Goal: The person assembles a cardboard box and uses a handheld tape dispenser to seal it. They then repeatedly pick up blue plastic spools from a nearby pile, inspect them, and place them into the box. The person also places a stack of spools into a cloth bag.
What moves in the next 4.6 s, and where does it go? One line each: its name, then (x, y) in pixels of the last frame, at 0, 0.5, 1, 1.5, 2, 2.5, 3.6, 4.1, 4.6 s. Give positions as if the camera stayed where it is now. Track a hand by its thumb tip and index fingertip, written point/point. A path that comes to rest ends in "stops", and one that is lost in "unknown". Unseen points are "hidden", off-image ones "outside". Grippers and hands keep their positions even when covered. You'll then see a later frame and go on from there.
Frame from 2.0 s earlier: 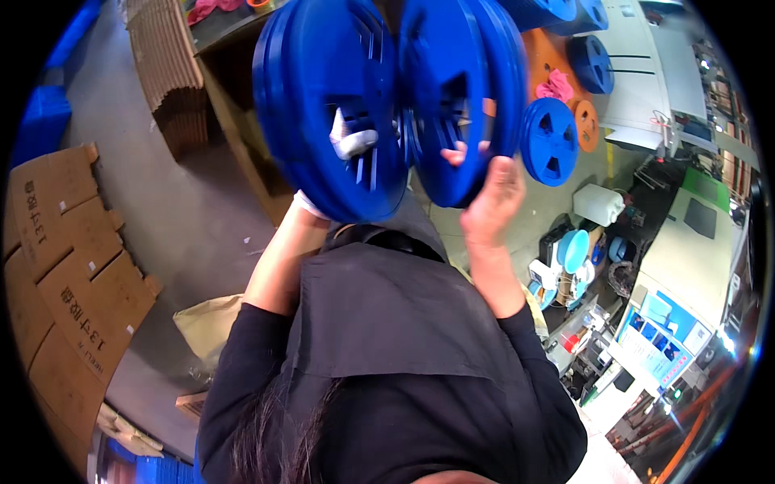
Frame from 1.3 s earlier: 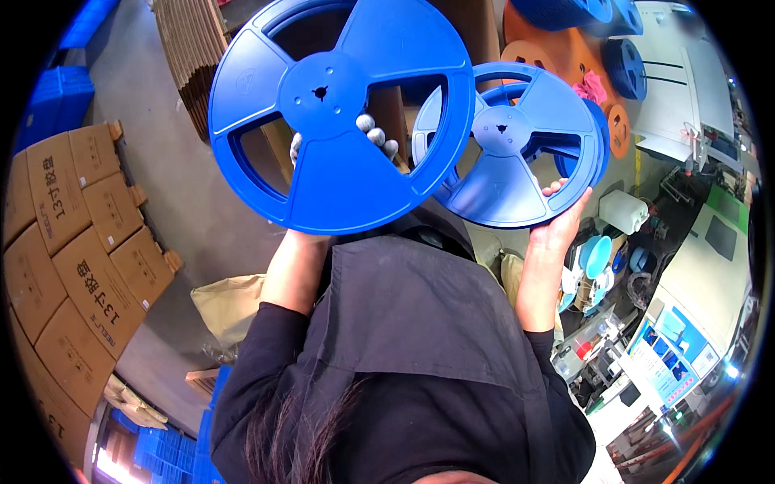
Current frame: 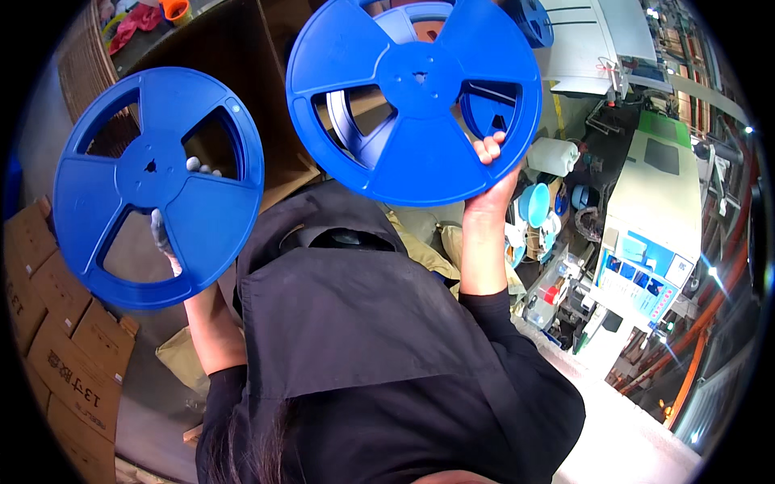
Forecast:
stack of blue plastic spools: (155, 179) (268, 109) (244, 116) (237, 125) (230, 130) (171, 169) hidden (268, 113) hidden
blue plastic spool: (418, 87) (389, 76) (382, 57) (447, 106) (452, 102) (445, 89) (311, 70) (315, 102) hidden
left hand: (156, 211)/(190, 157) (296, 133)/(315, 120) (291, 136)/(309, 113) (243, 164)/(302, 115) (211, 189)/(270, 133) (168, 223)/(189, 169) unknown
right hand: (531, 144)/(502, 138) (434, 149)/(398, 132) (424, 170)/(396, 144) (524, 141)/(481, 128) (542, 154)/(506, 136) (533, 160)/(519, 151) (244, 226)/(241, 138) (239, 263)/(218, 172) (493, 67)/(475, 44)

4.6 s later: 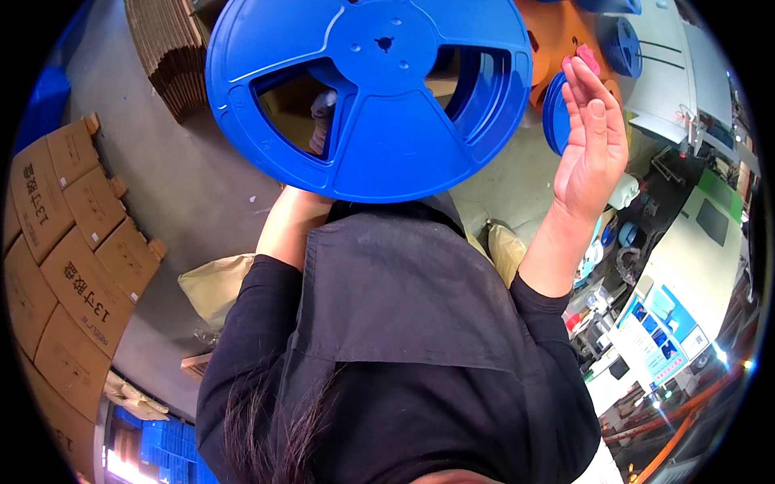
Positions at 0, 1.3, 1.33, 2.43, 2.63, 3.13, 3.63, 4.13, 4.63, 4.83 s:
stack of blue plastic spools: hidden (396, 11) (396, 11) (403, 35) (398, 38) (403, 37) (456, 34) (445, 100) (396, 94) (404, 95)
right hand: (600, 97)/(586, 67) (423, 62)/(404, 59) (432, 46)/(417, 43) (410, 36)/(430, 16) (409, 32)/(423, 25) (418, 37)/(424, 32) (513, 59)/(516, 54) (549, 146)/(535, 128) (476, 161)/(530, 120) (472, 149)/(526, 114)

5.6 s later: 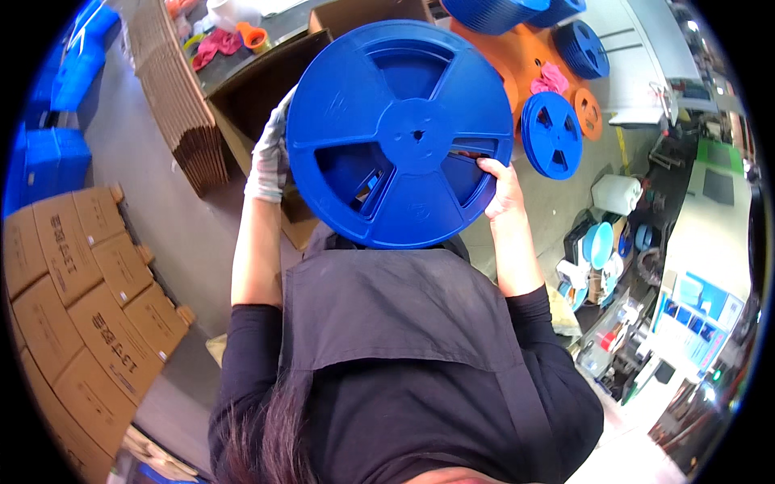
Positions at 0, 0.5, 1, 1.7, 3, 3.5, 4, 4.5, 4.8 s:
stack of blue plastic spools: (406, 136) (409, 150) (418, 139) (386, 137) (442, 163) (457, 150) (490, 176) (507, 142) (482, 120)
small bunch of blue plastic spools: hidden hidden hidden hidden (281, 163) (300, 157) (353, 142) (259, 144) (288, 133)
left hand: (275, 108)/(301, 88) (290, 110)/(318, 108) (303, 146)/(298, 136) (394, 169)/(343, 126) (263, 194)/(318, 157) (282, 187)/(336, 147) (332, 169)/(387, 145) (245, 178)/(285, 136) (307, 148)/(313, 128)
right hand: (481, 161)/(476, 145) (500, 167)/(489, 154) (494, 156)/(487, 148) (436, 169)/(442, 151) (509, 169)/(497, 174) (530, 172)/(512, 175) (549, 191)/(531, 183) (589, 198)/(563, 191) (576, 165)/(545, 154)

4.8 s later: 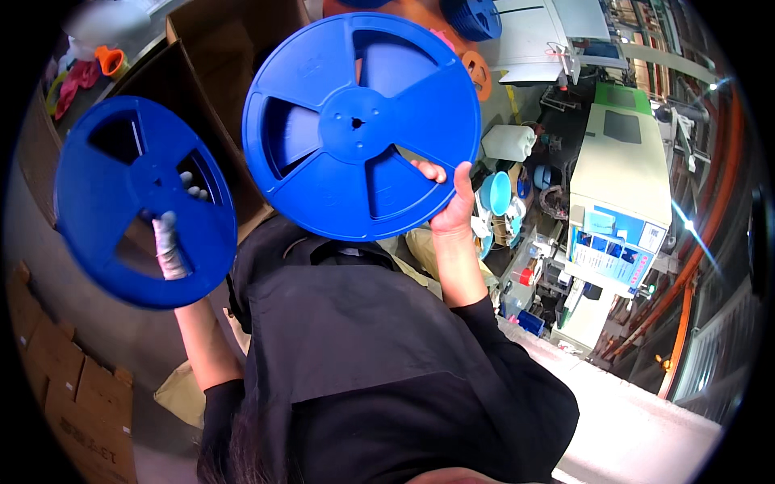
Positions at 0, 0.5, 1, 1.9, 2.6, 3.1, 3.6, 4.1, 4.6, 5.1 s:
stack of blue plastic spools: (360, 125) (367, 129) (376, 160) (389, 139) (356, 109) (340, 119) (303, 118) (376, 167) (365, 172) (362, 167)
small bunch of blue plastic spools: (148, 196) (290, 138) (220, 158) (215, 153) (144, 204) (208, 167) (221, 175) (179, 205) (181, 210) (192, 206)
left hand: (170, 212)/(174, 176) (313, 170)/(271, 120) (200, 205)/(254, 158) (197, 200)/(242, 152) (152, 225)/(178, 185) (233, 186)/(245, 169) (249, 186)/(266, 168) (173, 255)/(214, 187) (168, 250)/(213, 188) (200, 206)/(187, 196)
right hand: (474, 163)/(436, 151) (399, 157)/(367, 131) (448, 157)/(422, 151) (467, 158)/(440, 148) (489, 154)/(452, 129) (425, 173)/(392, 139) (340, 204)/(328, 181) (444, 148)/(421, 152) (438, 150)/(412, 156) (415, 156)/(402, 160)

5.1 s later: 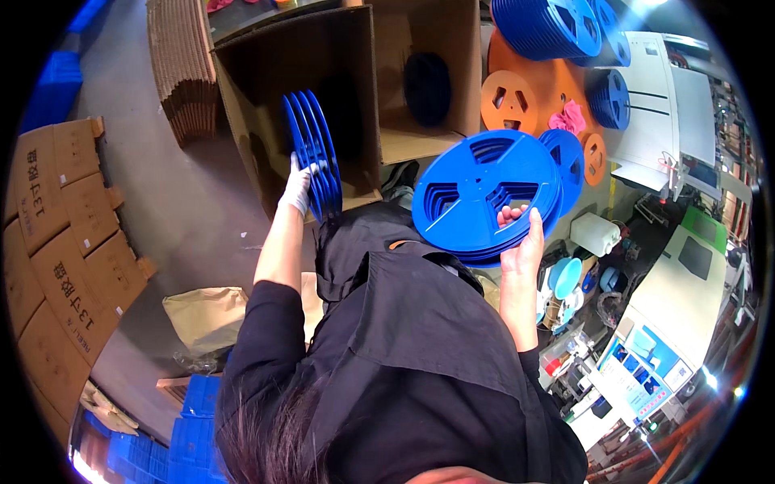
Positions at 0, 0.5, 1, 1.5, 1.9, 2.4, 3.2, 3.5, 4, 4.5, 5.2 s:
stack of blue plastic spools: (489, 197) (499, 171) (495, 151) (480, 145) (505, 150) (508, 191) (523, 160) (529, 152) (511, 128) (501, 134) (513, 170)
small bunch of blue plastic spools: (312, 155) (302, 149) (286, 140) (286, 140) (286, 140) (286, 140) hidden hidden hidden hidden hidden
small bunch of blue plastic spools: hidden hidden hidden hidden (356, 125) (368, 137) (306, 116) (256, 123) (288, 129) (365, 130) (332, 121)
left hand: (323, 158)/(311, 144) (305, 139)/(298, 127) (326, 132)/(312, 103) (442, 159)/(421, 111) (380, 149)/(400, 119) (331, 155)/(420, 135) (270, 147)/(346, 102) (231, 164)/(292, 110) (306, 142)/(335, 127) (387, 157)/(406, 135) (299, 155)/(366, 131)
right hand: (537, 209)/(524, 208) (575, 230)/(553, 217) (578, 225)/(561, 213) (579, 208)/(544, 186) (552, 210)/(523, 184) (568, 220)/(544, 203) (595, 241)/(577, 215) (587, 235)/(582, 214) (595, 211)/(576, 179) (530, 214)/(512, 174) (585, 228)/(565, 199)

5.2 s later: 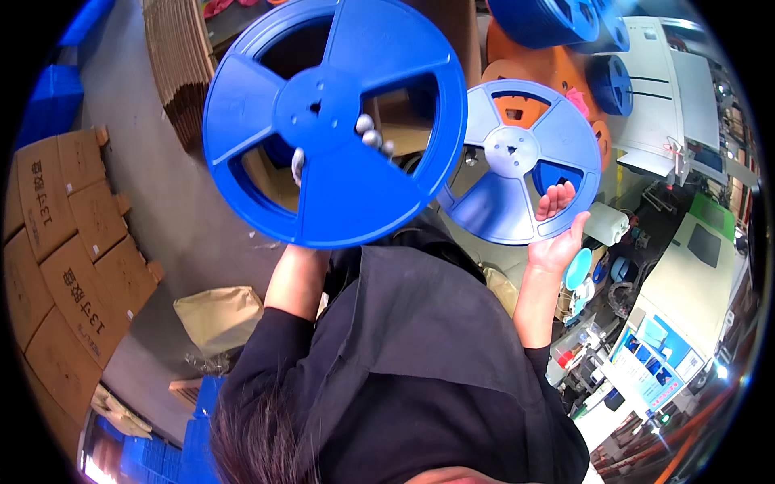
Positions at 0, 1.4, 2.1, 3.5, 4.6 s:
stack of blue plastic spools: (515, 157) (501, 95) (361, 92) hidden hidden
small bunch of blue plastic spools: (327, 115) (303, 123) (363, 103) (274, 159) (292, 126)
left hand: (296, 150)/(362, 123) (330, 143)/(351, 119) (337, 193)/(357, 179) (289, 171)/(311, 149) (294, 118)/(281, 112)
right hand: (592, 212)/(569, 184) (601, 184)/(568, 131) (323, 274)/(295, 201) (454, 162)/(435, 151) (318, 137)/(334, 113)

